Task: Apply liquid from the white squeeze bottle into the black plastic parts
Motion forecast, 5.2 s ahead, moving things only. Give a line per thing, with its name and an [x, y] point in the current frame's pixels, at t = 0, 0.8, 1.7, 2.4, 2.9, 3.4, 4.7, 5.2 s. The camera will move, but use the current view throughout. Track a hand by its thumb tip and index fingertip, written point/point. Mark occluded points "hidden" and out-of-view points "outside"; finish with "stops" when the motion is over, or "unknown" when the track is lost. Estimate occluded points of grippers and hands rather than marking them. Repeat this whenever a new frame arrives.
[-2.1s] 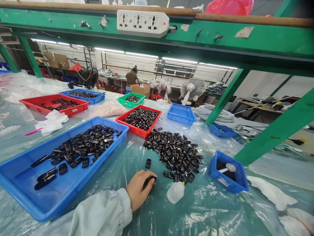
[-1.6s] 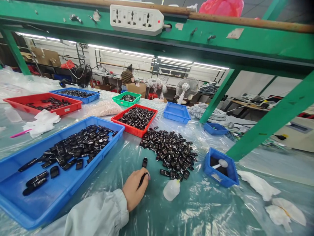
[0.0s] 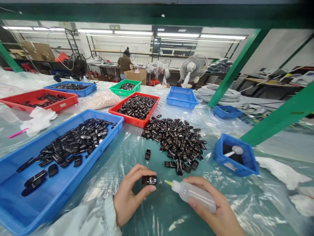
white squeeze bottle: [195, 196] [193, 198] [190, 199] [191, 199] [193, 200] [194, 197] [195, 189] [179, 175]
black plastic part: [149, 180] [150, 184] [151, 193] [152, 195] [154, 193] [154, 190] [146, 177] [143, 172]
left hand: [154, 182]/[157, 176] [155, 187]/[158, 179] [158, 197]/[160, 188] [158, 199]/[161, 191] [154, 192]/[163, 189] [154, 192]/[161, 183] [147, 179]/[151, 171] [143, 174]/[146, 168]
right hand: [187, 192]/[184, 184] [185, 197]/[182, 187] [188, 195]/[183, 189] [184, 199]/[184, 191] [186, 197]/[185, 189] [190, 193]/[185, 188] [192, 182]/[186, 179] [179, 179]/[181, 169]

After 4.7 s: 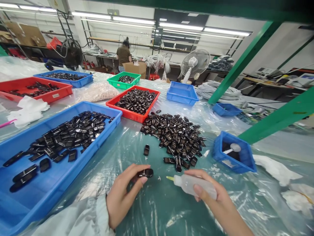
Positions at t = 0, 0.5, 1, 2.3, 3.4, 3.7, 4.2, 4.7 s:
white squeeze bottle: [195, 186] [178, 171] [177, 170] [177, 170] [177, 170] [178, 170] [182, 175] [186, 181]
black plastic part: [145, 173] [142, 168] [149, 181] [154, 190] hidden hidden hidden hidden
black plastic part: [146, 150] [146, 150] [146, 150] [146, 150] [146, 150] [142, 149] [142, 173] [140, 179]
left hand: [146, 176]/[150, 167] [142, 170]/[145, 164] [150, 185]/[156, 178] [152, 193]/[161, 183] [109, 144]/[106, 127] [149, 148]/[143, 147] [147, 168]/[147, 174] [149, 175]/[148, 184]
right hand: [193, 180]/[185, 175] [179, 175]/[181, 166] [164, 182]/[158, 180] [163, 192]/[163, 194] [197, 175]/[201, 159] [177, 175]/[179, 162] [181, 176]/[179, 166] [187, 181]/[179, 169]

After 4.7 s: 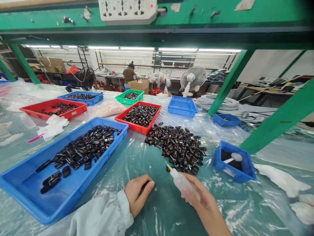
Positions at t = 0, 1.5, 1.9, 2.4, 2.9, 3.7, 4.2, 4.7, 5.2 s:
white squeeze bottle: [184, 186] [185, 198] [186, 198] [186, 199] [186, 196] [190, 197] [187, 196] [181, 180] [176, 178]
black plastic part: [145, 186] [152, 190] [153, 193] [153, 195] [153, 189] [154, 190] [153, 189] [145, 177] [146, 180]
left hand: [153, 181]/[153, 191] [155, 194]/[161, 186] [156, 197]/[160, 188] [156, 198]/[161, 190] [153, 191]/[160, 186] [151, 190]/[158, 184] [150, 190]/[157, 184] [144, 177]/[149, 172] [145, 180]/[150, 176]
right hand: [185, 185]/[179, 176] [183, 192]/[179, 190] [184, 191]/[178, 192] [184, 191]/[179, 193] [184, 191]/[179, 190] [186, 192]/[180, 191] [186, 190]/[180, 190] [181, 181]/[178, 172] [169, 198]/[163, 190]

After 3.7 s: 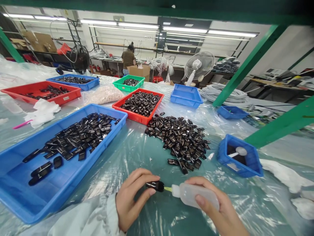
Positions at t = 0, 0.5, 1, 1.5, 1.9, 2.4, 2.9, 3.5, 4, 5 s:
white squeeze bottle: [196, 196] [195, 196] [184, 175] [180, 174] [180, 174] [180, 174] [180, 174] [180, 174] [180, 174] [178, 177]
black plastic part: [155, 186] [155, 185] [145, 171] [147, 174] [150, 178] [156, 191] [158, 196] [158, 199] [158, 203] hidden
left hand: [152, 186]/[159, 180] [151, 186]/[159, 180] [144, 171]/[150, 166] [145, 175]/[152, 170] [148, 180]/[154, 174] [153, 192]/[161, 186] [155, 198]/[164, 191] [156, 201]/[164, 194] [156, 205]/[165, 197] [152, 135]/[154, 132]
right hand: [193, 191]/[183, 187] [194, 189]/[184, 186] [185, 177]/[180, 166] [171, 194]/[165, 185] [165, 186]/[159, 190] [170, 195]/[168, 197] [172, 200]/[168, 201] [175, 205]/[170, 205] [170, 208]/[161, 197] [178, 183]/[175, 170]

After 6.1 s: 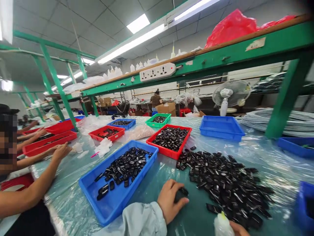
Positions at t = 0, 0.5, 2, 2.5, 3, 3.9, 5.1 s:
white squeeze bottle: [224, 232] [222, 231] hidden hidden outside outside [230, 234]
black plastic part: [182, 192] [186, 193] [180, 208] [182, 212] [186, 221] [187, 230] [191, 224]
left hand: [187, 202]/[185, 187] [189, 196]/[190, 195] [185, 211]/[187, 208] [187, 216]/[190, 213] [194, 229]/[195, 221] outside/[195, 229] [186, 223]/[197, 218]

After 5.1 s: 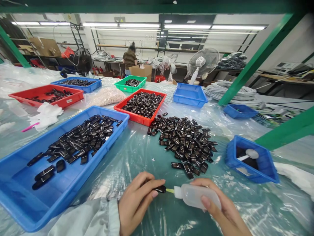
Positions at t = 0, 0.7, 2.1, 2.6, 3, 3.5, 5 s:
white squeeze bottle: [198, 197] [197, 195] [182, 177] [182, 177] [182, 177] [182, 177] [181, 180]
black plastic part: [158, 189] [157, 188] [148, 175] [150, 180] [152, 185] [155, 193] hidden
left hand: [154, 190]/[165, 182] [156, 191]/[163, 183] [147, 176]/[153, 170] [149, 182]/[154, 173] [152, 187]/[157, 180] [150, 192]/[159, 186] [163, 152]/[165, 148]
right hand: [200, 191]/[191, 188] [201, 189]/[190, 187] [190, 189]/[200, 180] [159, 183]/[153, 183] [163, 187]/[161, 187] [163, 192]/[158, 186] [182, 186]/[179, 174]

